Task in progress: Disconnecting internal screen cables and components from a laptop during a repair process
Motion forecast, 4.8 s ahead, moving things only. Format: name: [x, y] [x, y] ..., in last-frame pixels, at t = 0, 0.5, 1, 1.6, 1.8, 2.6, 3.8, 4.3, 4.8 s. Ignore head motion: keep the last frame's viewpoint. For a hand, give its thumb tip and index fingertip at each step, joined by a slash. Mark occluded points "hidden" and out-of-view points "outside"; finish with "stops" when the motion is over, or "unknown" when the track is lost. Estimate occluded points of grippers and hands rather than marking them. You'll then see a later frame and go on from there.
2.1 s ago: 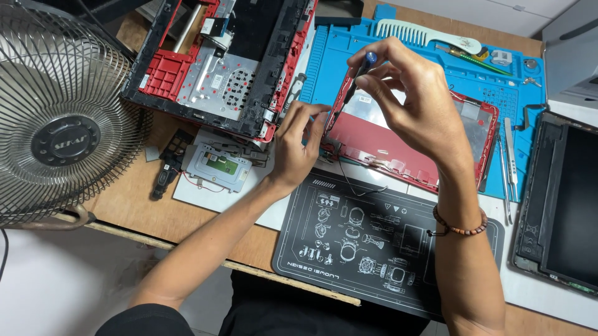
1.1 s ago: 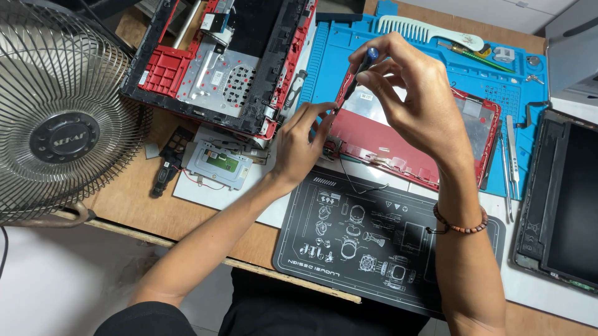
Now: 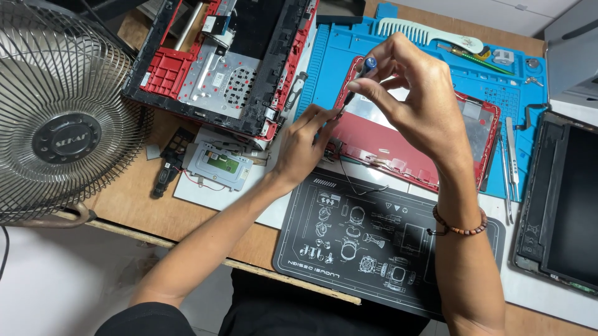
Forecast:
black screwdriver with blue cap: [354, 91] [354, 91] [353, 88] [353, 88] [353, 91] [352, 88] [351, 88] [375, 73] [382, 67]
right hand: [347, 84]/[371, 75] [346, 87]/[375, 76] [355, 79]/[362, 81] [354, 77]/[362, 62] [347, 86]/[362, 71] [351, 81]/[359, 63] [353, 75]/[357, 65] [391, 53]/[390, 39] [401, 45]/[401, 34]

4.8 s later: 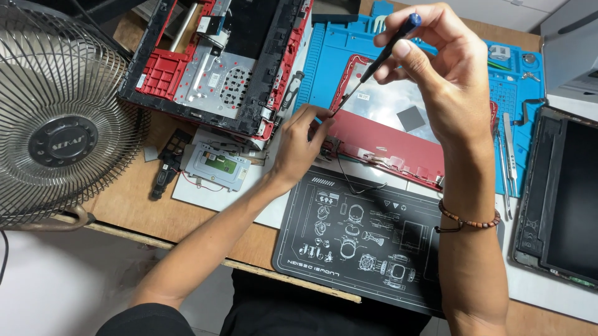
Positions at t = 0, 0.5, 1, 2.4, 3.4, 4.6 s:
black screwdriver with blue cap: [377, 63] [361, 73] [356, 77] [346, 125] hidden [345, 111]
small metal hinge bracket: [330, 145] [330, 145] [330, 145] [330, 145] [322, 146] [334, 125]
left hand: [332, 121]/[331, 116] [323, 114]/[326, 109] [331, 118]/[328, 113] [318, 119]/[334, 109] [308, 116]/[326, 105] [339, 128]/[348, 121]
right hand: [394, 41]/[394, 31] [373, 56]/[372, 44] [365, 63]/[363, 51] [337, 159]/[344, 138] [325, 168]/[332, 155] [350, 137]/[357, 120]

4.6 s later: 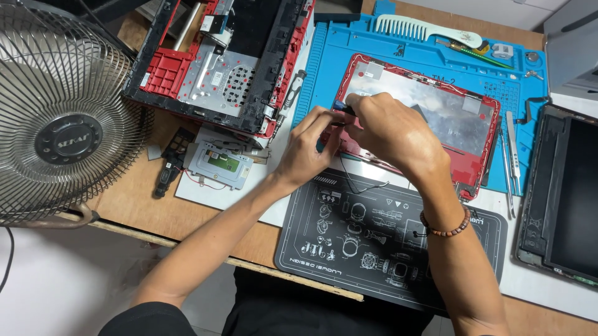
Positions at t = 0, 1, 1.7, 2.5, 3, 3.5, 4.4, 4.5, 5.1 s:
black screwdriver with blue cap: [348, 110] [320, 154] [307, 124] [413, 92] [446, 58] [415, 62] [405, 71] [402, 73] [395, 77]
small metal hinge bracket: [336, 123] [306, 163] [232, 160] stops
left hand: [342, 127]/[350, 120] [306, 169]/[311, 167] [230, 167]/[235, 163] [247, 172]/[258, 164] [393, 126]/[391, 106] [362, 116]/[366, 107] [365, 117]/[365, 108] [364, 115]/[366, 106] [369, 120]/[363, 111]
right hand: [353, 135]/[359, 119] [314, 171]/[321, 169] [293, 139]/[280, 130] [406, 74]/[398, 62] [447, 23]/[460, 33] [414, 45]/[422, 41] [393, 59]/[401, 62] [390, 63]/[399, 68] [381, 73]/[395, 72]

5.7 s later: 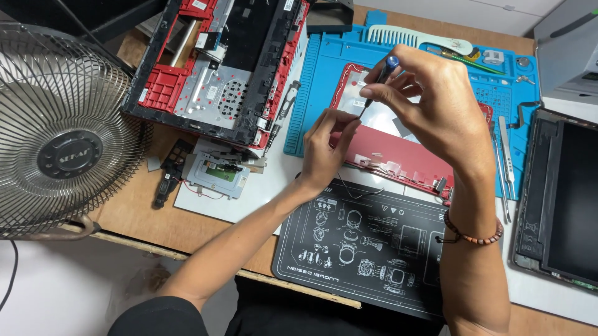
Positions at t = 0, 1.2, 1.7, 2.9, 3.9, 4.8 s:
black screwdriver with blue cap: [376, 90] [375, 92] [373, 93] [394, 89] [514, 95] [496, 95]
red laptop screen back cover: [405, 133] [405, 133] [405, 133] [405, 133] [408, 132] [390, 133]
left hand: [355, 125]/[354, 122] [360, 127]/[356, 123] [360, 127]/[355, 126] [355, 128]/[358, 131] [351, 125]/[350, 129] [349, 125]/[344, 129]
right hand: [359, 92]/[374, 89] [356, 98]/[384, 93] [354, 99]/[380, 94] [387, 72]/[397, 75] [497, 105]/[502, 121] [476, 95]/[491, 119]

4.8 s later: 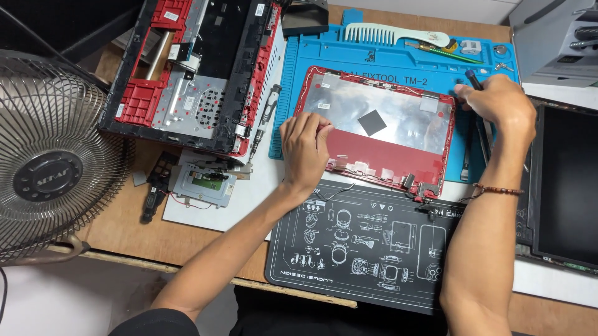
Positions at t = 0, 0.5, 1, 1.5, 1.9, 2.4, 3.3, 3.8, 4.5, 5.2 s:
black screwdriver with blue cap: [476, 85] [464, 82] [464, 51] [383, 129] stops
red laptop screen back cover: [372, 132] [360, 132] stops
silver tweezers: [484, 140] [484, 140] [484, 140] [484, 140] [484, 140] [484, 140] [448, 148] [408, 146] [377, 146] [369, 150]
left hand: [331, 126]/[326, 131] [328, 129]/[326, 129] [333, 131]/[330, 129] [346, 139]/[339, 141] [345, 140]/[341, 139] [346, 137]/[342, 136] [347, 135]/[343, 135] [349, 139]/[343, 138] [350, 134]/[356, 132] [355, 143]/[359, 141]
right hand: [457, 86]/[474, 109] [448, 79]/[450, 103] [471, 22]/[461, 45] [399, 144]/[399, 135] [477, 128]/[485, 122] [498, 137]/[502, 135] [478, 125]/[474, 117] [450, 140]/[430, 130] [397, 155]/[392, 142] [398, 157]/[388, 148]

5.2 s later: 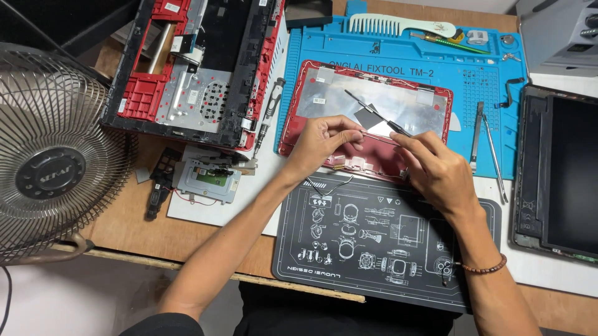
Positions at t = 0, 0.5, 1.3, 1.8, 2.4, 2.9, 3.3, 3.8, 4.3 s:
silver tweezers: [385, 139] [383, 140] [381, 140] [383, 139] [381, 138] [380, 139] [398, 138] [492, 111] [494, 107]
right hand: [405, 150]/[395, 140] [403, 149]/[394, 140] [401, 151]/[391, 141] [401, 150]/[392, 140] [399, 151]/[390, 143] [400, 150]/[392, 145] [408, 145]/[400, 139] [492, 121]/[491, 109] [492, 116]/[490, 105]

